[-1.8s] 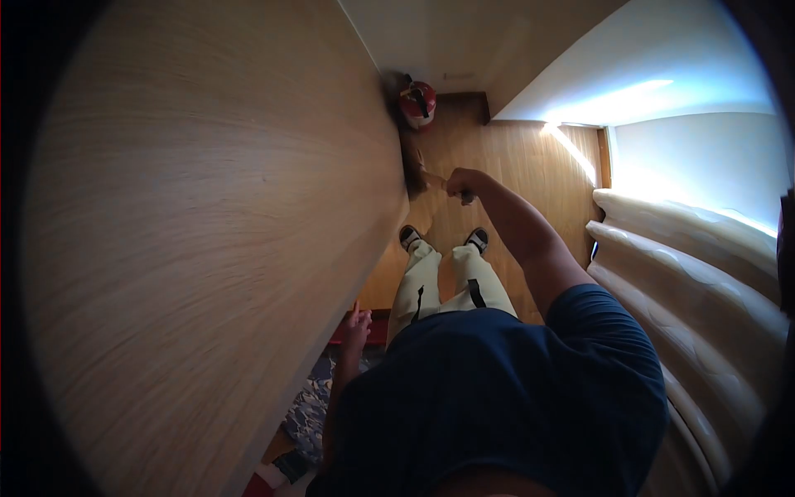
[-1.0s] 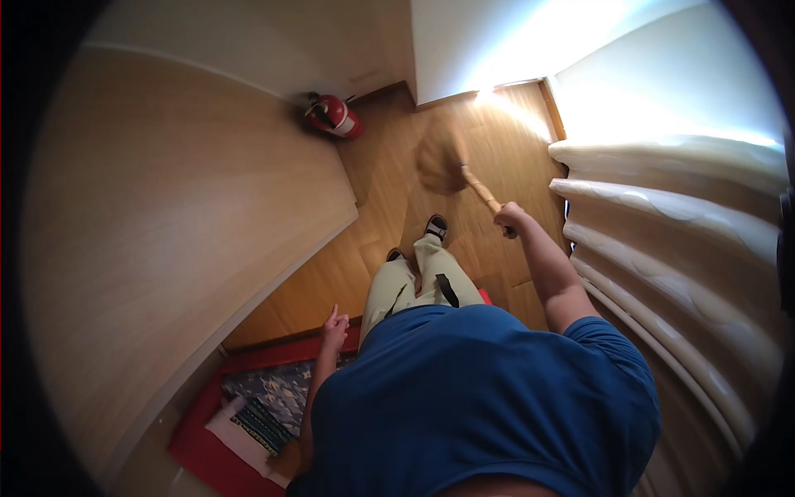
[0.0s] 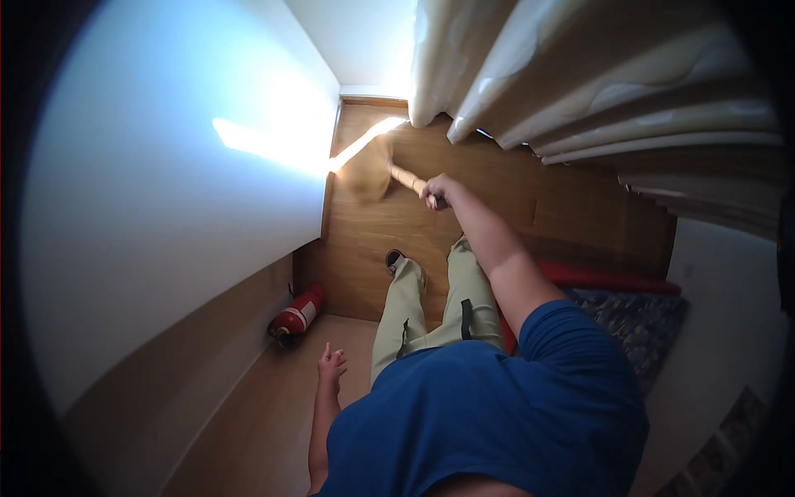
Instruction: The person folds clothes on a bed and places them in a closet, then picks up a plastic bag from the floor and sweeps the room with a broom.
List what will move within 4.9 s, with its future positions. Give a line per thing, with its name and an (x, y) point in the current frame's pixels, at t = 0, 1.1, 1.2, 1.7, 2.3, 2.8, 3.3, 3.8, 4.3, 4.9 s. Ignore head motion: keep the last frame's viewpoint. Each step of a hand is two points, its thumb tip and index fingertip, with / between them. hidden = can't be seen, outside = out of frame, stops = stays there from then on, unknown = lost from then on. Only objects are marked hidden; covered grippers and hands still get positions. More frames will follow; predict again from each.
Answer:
straw broom with wooden handle: (396, 173) (486, 107) (512, 98) (577, 149) (561, 181) (652, 208) (681, 215) (680, 217) (705, 242) (707, 239)
cream curtain: (584, 87) (720, 137) (723, 165) (674, 80) (573, 15) (549, 10) stops
left hand: (338, 351)/(328, 343) (715, 137)/(712, 134) (719, 153)/(717, 148) (687, 58)/(687, 46) outside (607, 158)/(597, 137) (645, 170)/(639, 160) (719, 201)/(715, 194) (730, 214)/(732, 205) (744, 238)/(746, 236)
right hand: (421, 198)/(424, 201) (528, 175)/(521, 164) (544, 155)/(538, 146) (564, 198)/(564, 190) (555, 195)/(556, 198) (649, 219)/(648, 222) (678, 237)/(674, 235) (678, 229)/(678, 232) (703, 249)/(702, 250) (705, 247)/(702, 248)

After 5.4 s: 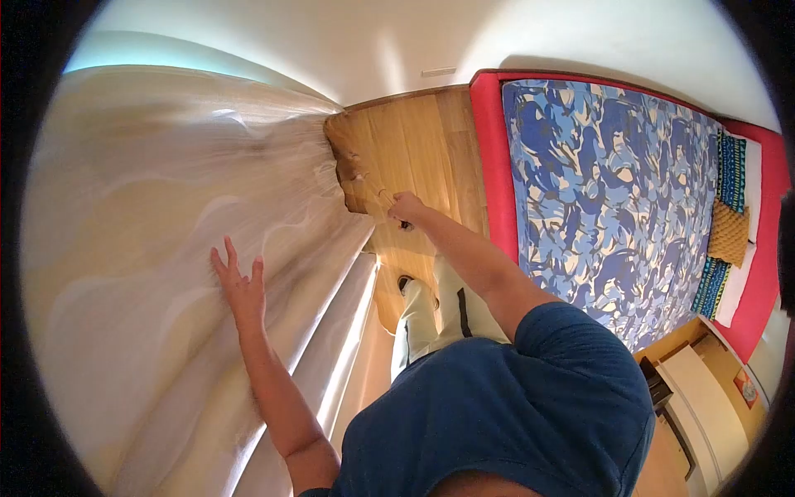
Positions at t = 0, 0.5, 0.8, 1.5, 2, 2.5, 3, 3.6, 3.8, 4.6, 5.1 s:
straw broom with wooden handle: (378, 190) (389, 172) (422, 187) (434, 233) (392, 271) (437, 327) (447, 390) (473, 425) (471, 441) (467, 417) (503, 442)
cream curtain: (205, 273) (202, 262) (202, 247) (194, 218) stops
left hand: (259, 260)/(228, 236) (290, 297)/(266, 275) (298, 306)/(280, 283) (293, 306)/(288, 284) (303, 308)/(303, 288) (317, 308)/(320, 288) (359, 319)/(362, 301) (432, 391)/(438, 375) (461, 396)/(469, 383) (545, 391)/(548, 383) (561, 376)/(565, 367)
right hand: (387, 218)/(393, 214) (406, 210)/(405, 201) (430, 240)/(434, 230) (414, 264)/(414, 264) (357, 330)/(372, 308) (416, 368)/(416, 366) (414, 421)/(421, 409) (448, 429)/(446, 428) (437, 450)/(438, 447) (476, 413)/(472, 413) (483, 443)/(482, 442)

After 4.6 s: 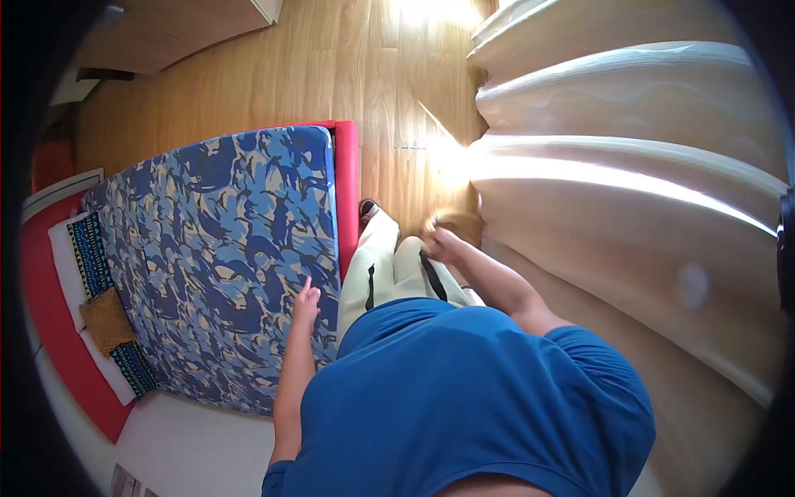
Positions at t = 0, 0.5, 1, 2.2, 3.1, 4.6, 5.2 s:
straw broom with wooden handle: (440, 229) (376, 125) (433, 102) (354, 31) outside (155, 66) (156, 41)
left hand: (316, 290)/(307, 279) (297, 305)/(288, 296) (301, 304)/(292, 299) (386, 170)/(374, 178) (286, 123)/(285, 135) (254, 102)/(256, 121) (176, 145)/(182, 155)
right hand: (425, 243)/(431, 248) (428, 186)/(429, 185) (440, 141)/(441, 139) (371, 21)/(370, 19) outside (169, 45)/(171, 44) outside

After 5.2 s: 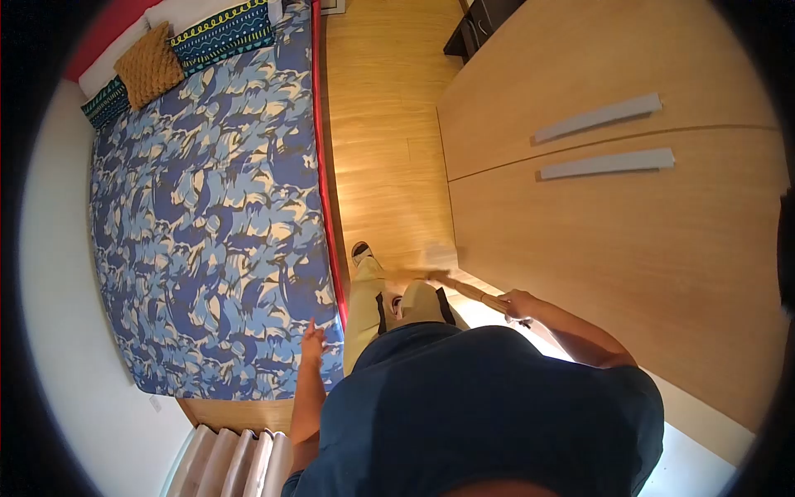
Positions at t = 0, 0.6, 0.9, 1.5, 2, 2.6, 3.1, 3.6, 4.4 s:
straw broom with wooden handle: (452, 283) (411, 85) (404, 51) (373, 113) (365, 13) (382, 18) outside outside outside
left hand: (323, 330)/(314, 320) (303, 340)/(291, 334) (326, 291)/(314, 287) (328, 227)/(315, 229) (337, 222)/(321, 228) (297, 143)/(290, 142) (260, 77)/(254, 83) outside/(302, 1) outside
right hand: (507, 320)/(502, 309) (440, 115)/(440, 110) (441, 98)/(439, 86) (381, 115)/(384, 113) (374, 19)/(377, 18) (436, 26)/(430, 31) (405, 11)/(406, 13) outside outside

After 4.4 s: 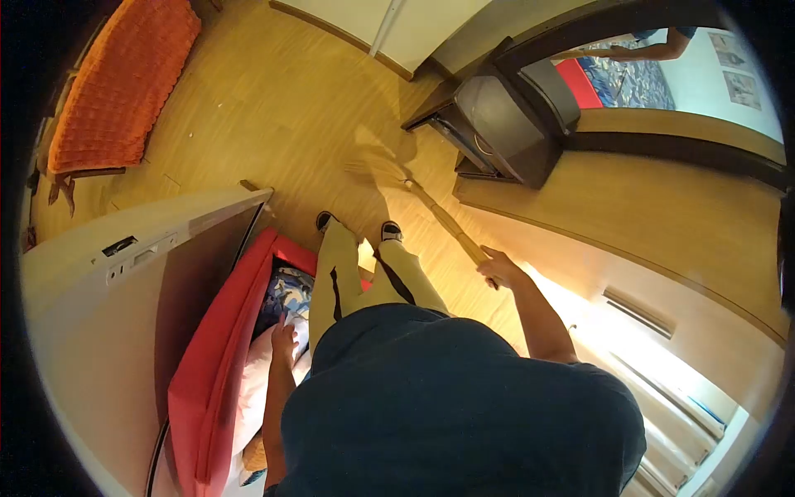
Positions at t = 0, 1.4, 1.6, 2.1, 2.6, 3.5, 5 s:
straw broom with wooden handle: (426, 201) (350, 69) (280, 71) outside (176, 45) (142, 71) (177, 24)
left hand: (292, 325)/(283, 315) (277, 277)/(269, 276) (264, 224)/(257, 225) (249, 175)/(245, 180) (181, 133)/(182, 145) (239, 42)/(250, 58) unknown
right hand: (476, 268)/(477, 247) (352, 94)/(351, 95) (297, 98)/(297, 96) outside (212, 14)/(216, 15) (149, 92)/(152, 90) (183, 19)/(182, 14)

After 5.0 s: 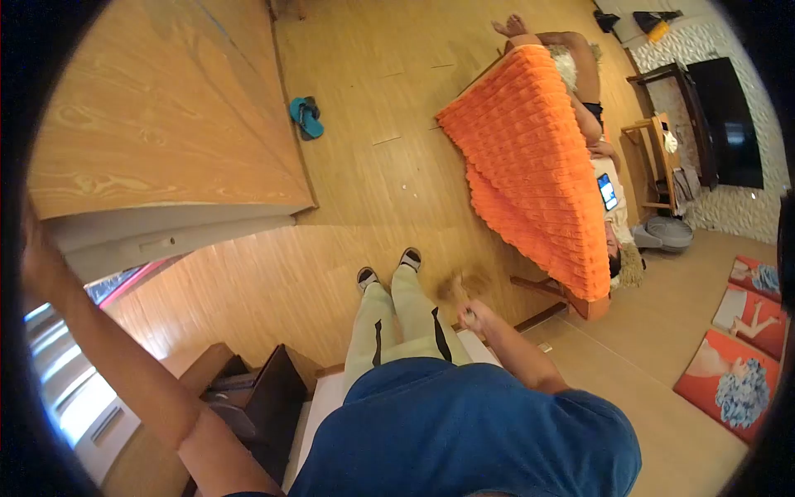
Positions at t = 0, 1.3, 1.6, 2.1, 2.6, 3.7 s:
straw broom with wooden handle: (461, 296) (312, 312) (357, 233) (361, 311) (419, 154) (394, 52)
right hand: (460, 303)/(464, 308) (351, 314)/(355, 314) (393, 276)/(393, 259) (418, 327)/(409, 319) (456, 180)/(456, 177) (427, 70)/(431, 69)

